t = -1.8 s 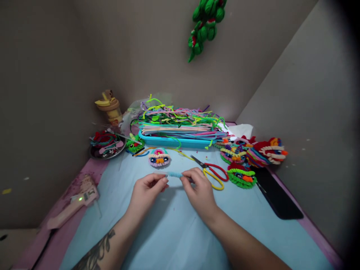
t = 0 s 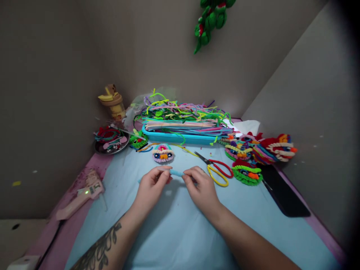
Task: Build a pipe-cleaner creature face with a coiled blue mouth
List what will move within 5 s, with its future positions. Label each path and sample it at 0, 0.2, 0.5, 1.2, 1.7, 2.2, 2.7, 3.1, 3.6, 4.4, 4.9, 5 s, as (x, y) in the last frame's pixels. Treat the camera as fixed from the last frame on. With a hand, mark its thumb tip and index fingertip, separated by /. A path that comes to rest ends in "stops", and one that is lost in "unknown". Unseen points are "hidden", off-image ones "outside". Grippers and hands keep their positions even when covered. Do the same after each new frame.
left hand: (170, 172)/(172, 170) (171, 172)/(171, 174) (170, 170)/(171, 178) (168, 171)/(157, 163) (171, 172)/(171, 174) (168, 170)/(168, 175) (169, 170)/(170, 172) (170, 169)/(170, 173) (170, 168)/(170, 178) stops

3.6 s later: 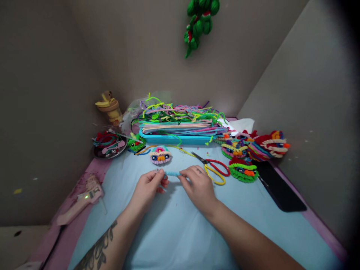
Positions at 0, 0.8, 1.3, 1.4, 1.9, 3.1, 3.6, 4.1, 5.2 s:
light blue pipe-cleaner coil: (172, 173) (173, 174) (172, 174) (172, 173) (170, 175) (170, 173) (170, 174) (167, 178) (150, 170)
thin metal rod: hidden hidden hidden hidden hidden hidden (177, 180) (174, 183) (170, 176)
left hand: (166, 170)/(167, 179) (166, 171)/(167, 178) (165, 170)/(167, 180) (165, 170)/(166, 180) (163, 171)/(162, 179) (163, 170)/(164, 168) (164, 171)/(163, 176) (160, 172)/(161, 175) (159, 171)/(155, 167)
right hand: (181, 175)/(180, 177) (183, 175)/(180, 177) (181, 176)/(179, 177) (181, 176)/(179, 177) (180, 177)/(178, 177) (181, 177)/(179, 180) (180, 179)/(178, 180) (177, 182)/(174, 183) (179, 180)/(178, 181)

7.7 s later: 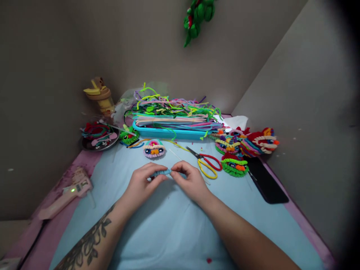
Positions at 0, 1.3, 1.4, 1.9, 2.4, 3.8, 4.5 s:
light blue pipe-cleaner coil: (178, 174) (172, 172) (172, 173) (170, 173) (169, 173) (175, 175) (175, 175)
light blue pipe-cleaner coil: (160, 173) (154, 173) (154, 174) (155, 175) (153, 176) (156, 174) (156, 173)

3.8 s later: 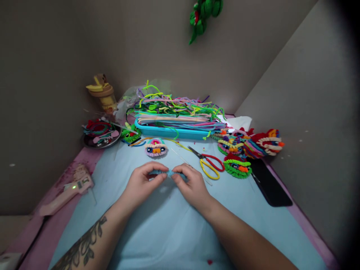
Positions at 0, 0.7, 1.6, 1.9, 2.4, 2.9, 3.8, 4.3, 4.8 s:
right hand: (173, 174)/(172, 176) (173, 176)/(170, 172) (173, 177)/(170, 175) (173, 177)/(170, 175) (173, 174)/(170, 169) (174, 175)/(171, 169) (175, 175)/(173, 173) (174, 177)/(172, 176) (173, 175)/(171, 173)

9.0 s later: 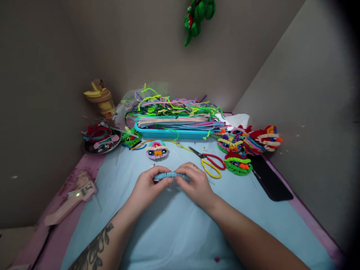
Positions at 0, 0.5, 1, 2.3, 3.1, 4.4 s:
light blue pipe-cleaner coil: (179, 176) (178, 174) (181, 176) (178, 162) (185, 166) (187, 185)
light blue pipe-cleaner coil: (162, 176) (161, 175) (163, 176) (164, 163) (174, 162) (187, 166)
left hand: (172, 179)/(171, 174) (169, 176)/(169, 171) (170, 177)/(171, 173) (158, 164)/(158, 163) (145, 158)/(145, 154) (156, 153)/(155, 146)
right hand: (176, 175)/(173, 175) (178, 175)/(174, 171) (177, 176)/(175, 175) (186, 165)/(182, 161) (182, 164)/(179, 164) (186, 159)/(180, 155)

